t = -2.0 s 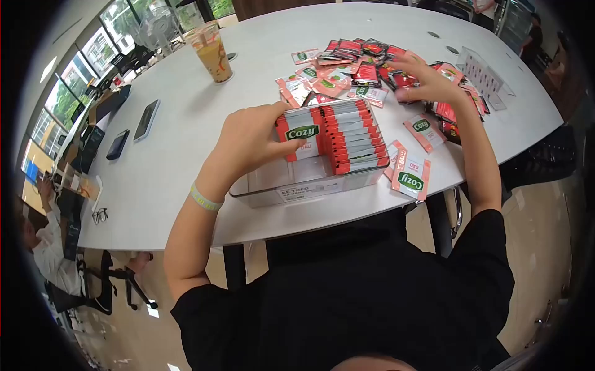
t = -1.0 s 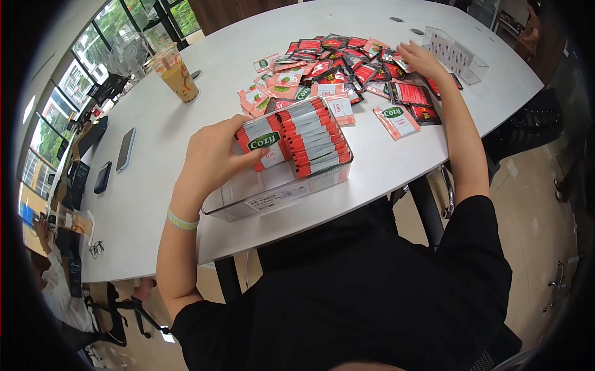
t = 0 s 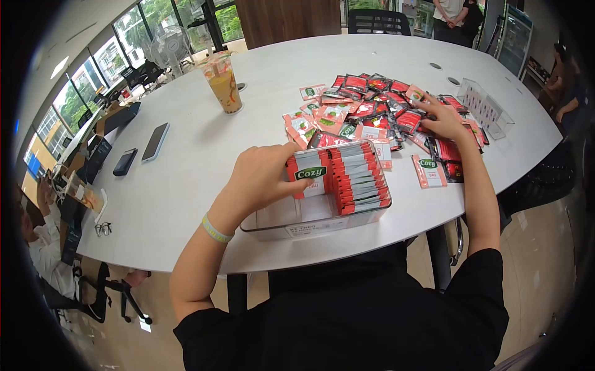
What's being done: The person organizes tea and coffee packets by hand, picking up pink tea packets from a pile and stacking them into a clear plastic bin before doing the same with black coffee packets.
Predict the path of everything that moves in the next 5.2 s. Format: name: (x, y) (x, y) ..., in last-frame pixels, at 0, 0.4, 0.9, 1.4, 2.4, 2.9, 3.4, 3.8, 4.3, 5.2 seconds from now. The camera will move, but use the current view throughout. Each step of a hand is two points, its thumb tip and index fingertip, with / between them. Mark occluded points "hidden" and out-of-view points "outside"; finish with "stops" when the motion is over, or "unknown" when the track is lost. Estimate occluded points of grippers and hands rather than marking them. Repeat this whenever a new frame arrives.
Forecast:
red and black coffee packet: (410, 121) (421, 88) hidden hidden hidden hidden hidden hidden hidden hidden
red and black coffee packet: hidden hidden hidden hidden (450, 105) (438, 108) (478, 66) hidden hidden hidden
left hand: (307, 182)/(297, 156) (307, 183)/(296, 154) (307, 184)/(294, 156) (307, 184)/(294, 159) (306, 184)/(293, 158) (307, 184)/(295, 155) (314, 186)/(297, 153) (317, 175)/(289, 161) (313, 170)/(298, 156) (316, 168)/(292, 160)
right hand: (422, 125)/(413, 104) (430, 98)/(426, 99) (423, 95)/(435, 86) (391, 114)/(392, 111) (442, 111)/(451, 108) (441, 106)/(445, 104) (497, 72)/(491, 67) (441, 98)/(445, 96) (438, 111)/(441, 108) (432, 113)/(434, 98)

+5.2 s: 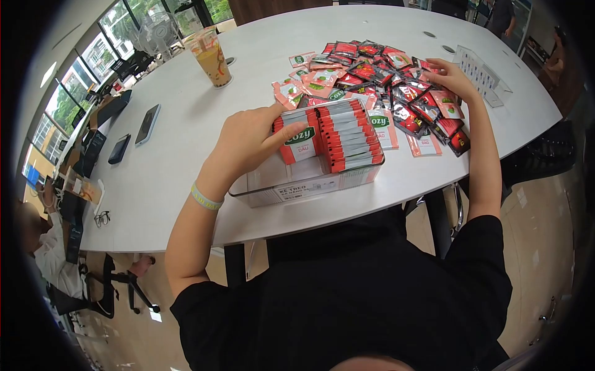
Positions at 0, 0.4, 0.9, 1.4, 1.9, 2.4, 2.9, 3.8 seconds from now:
bunch of red and black coffee packets: (416, 97) (418, 97) (441, 61) (391, 67) hidden hidden hidden hidden
right hand: (426, 75)/(427, 61) (417, 88)/(418, 77) (453, 50)/(449, 49) (399, 75)/(398, 57) (383, 80)/(373, 71) (367, 98)/(347, 77) (372, 92)/(374, 74) (373, 69)/(384, 60)

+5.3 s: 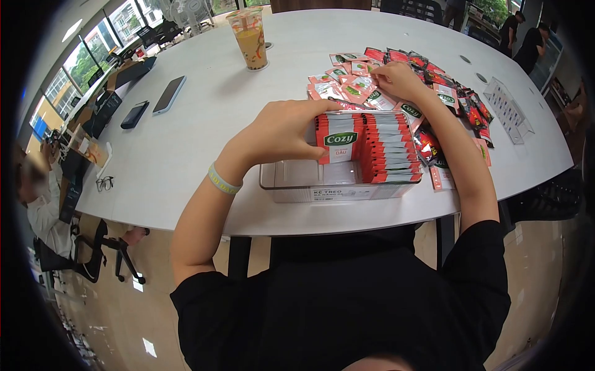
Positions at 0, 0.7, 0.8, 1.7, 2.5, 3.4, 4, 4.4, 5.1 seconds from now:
stack of pink Cozy tea packets: hidden (322, 61) (304, 70) (278, 71) (279, 77) (289, 79) (273, 83) (275, 89) (276, 90)
pink Cozy tea packet: (342, 58) hidden hidden (335, 57) (339, 64) (294, 80) hidden hidden hidden
red and black coffee packet: hidden (330, 103) (330, 103) (330, 103) (330, 103) (330, 103) (330, 103) (333, 88) hidden
pink Cozy tea packet: hidden hidden hidden hidden hidden hidden hidden (317, 85) (312, 72)
left hand: (326, 151)/(332, 114) (294, 71)/(295, 66) (304, 79)/(302, 71) (283, 75)/(283, 71) (287, 72)/(289, 72) (307, 89)/(271, 57) (275, 67)/(269, 69) (277, 68)/(268, 66) (264, 70)/(276, 66)
right hand: (380, 81)/(375, 75) (342, 66)/(337, 65) (326, 73)/(321, 74) (340, 55)/(339, 52) (337, 69)/(340, 62) (304, 77)/(298, 77) (323, 93)/(325, 83) (339, 92)/(336, 75) (316, 70)/(310, 65)

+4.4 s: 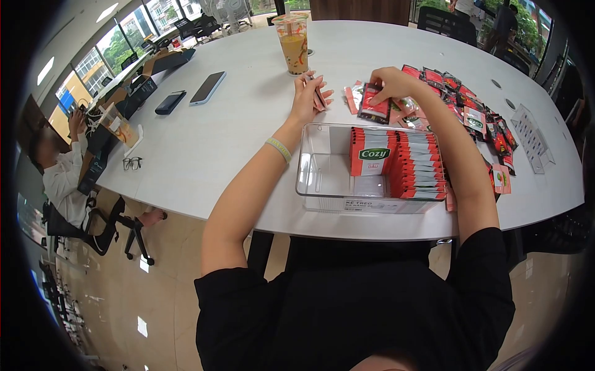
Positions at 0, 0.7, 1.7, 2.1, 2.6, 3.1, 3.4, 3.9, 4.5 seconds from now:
stack of pink Cozy tea packets: (315, 96) (317, 97) (323, 91) (333, 94) (328, 95) (320, 93) (323, 89) (329, 89) (334, 92)
pink Cozy tea packet: (355, 96) (352, 84) hidden hidden hidden hidden hidden hidden hidden
pink Cozy tea packet: hidden hidden (355, 87) (337, 90) hidden hidden hidden hidden hidden
pink Cozy tea packet: hidden hidden hidden hidden (367, 85) (345, 69) (338, 78) (331, 81) hidden
left hand: (319, 76)/(310, 73) (307, 77)/(317, 74) (347, 106)/(326, 74) (355, 110)/(338, 78) (347, 97)/(335, 75) (332, 87)/(312, 66) (334, 91)/(322, 67) (338, 91)/(326, 64) (338, 105)/(335, 70)
right hand: (375, 106)/(373, 89) (356, 82)/(351, 77) (363, 93)/(360, 85) (336, 85)/(343, 94) (368, 91)/(369, 89) (362, 73)/(359, 66) (345, 88)/(336, 83) (333, 93)/(332, 92) (361, 86)/(363, 76)

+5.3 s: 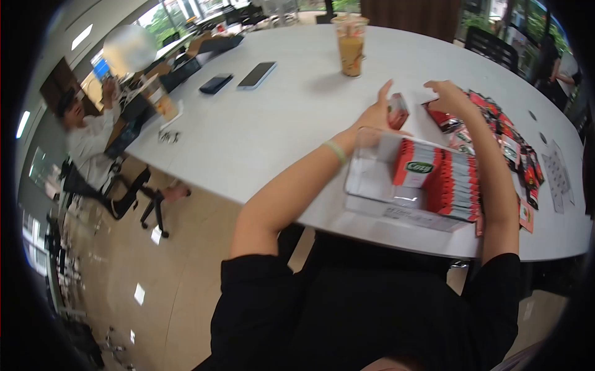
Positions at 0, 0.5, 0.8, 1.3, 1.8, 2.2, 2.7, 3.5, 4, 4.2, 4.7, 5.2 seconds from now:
stack of pink Cozy tea packets: (397, 111) (382, 105) (377, 104) (385, 105) (382, 104) (392, 107) (396, 110) (387, 101) (384, 103) (380, 100) (397, 93) (433, 51)
pink Cozy tea packet: hidden (432, 106) (421, 107) (422, 106) (414, 112) (412, 116) (403, 106) hidden hidden hidden hidden hidden
pink Cozy tea packet: hidden hidden hidden hidden hidden hidden hidden (411, 97) (389, 101) hidden hidden hidden
left hand: (413, 145)/(389, 86) (403, 112)/(375, 73) (395, 100)/(380, 76) (405, 119)/(381, 81) (404, 119)/(375, 80) (405, 128)/(386, 76) (403, 132)/(398, 84) (402, 122)/(383, 88) (399, 117)/(369, 77) (395, 106)/(369, 75) (410, 102)/(396, 52) (428, 78)/(395, 30)
right hand: (432, 105)/(427, 85) (431, 105)/(430, 90) (422, 114)/(422, 107) (429, 105)/(421, 90) (420, 125)/(415, 108) (406, 110)/(399, 99) (403, 94)/(393, 101) (414, 91)/(410, 88) (397, 102)/(392, 94) (399, 101)/(389, 85) (411, 113)/(384, 87) (436, 82)/(426, 60)

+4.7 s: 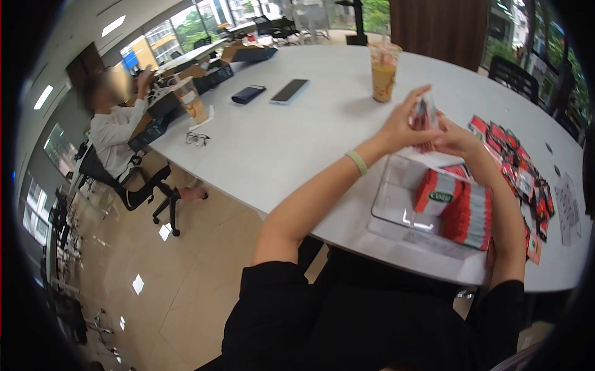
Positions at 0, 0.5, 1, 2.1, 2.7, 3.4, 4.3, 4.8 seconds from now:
stack of pink Cozy tea packets: (425, 123) (463, 87) (446, 83) (429, 210) stops
pink Cozy tea packet: hidden hidden hidden (479, 157) (479, 157) (479, 157) (450, 142) (432, 127)
left hand: (437, 133)/(428, 84) (456, 114)/(430, 66) (450, 111)/(417, 68) (424, 221)/(403, 201) (420, 228)/(403, 219) (443, 153)/(404, 152) (442, 152)/(441, 133) (423, 128)/(423, 127)
right hand: (437, 144)/(413, 117) (462, 117)/(455, 95) (452, 110)/(451, 56) (506, 197)/(520, 143) (489, 232)/(498, 162) (494, 170)/(499, 150) (446, 160)/(460, 122) (474, 159)/(486, 132)

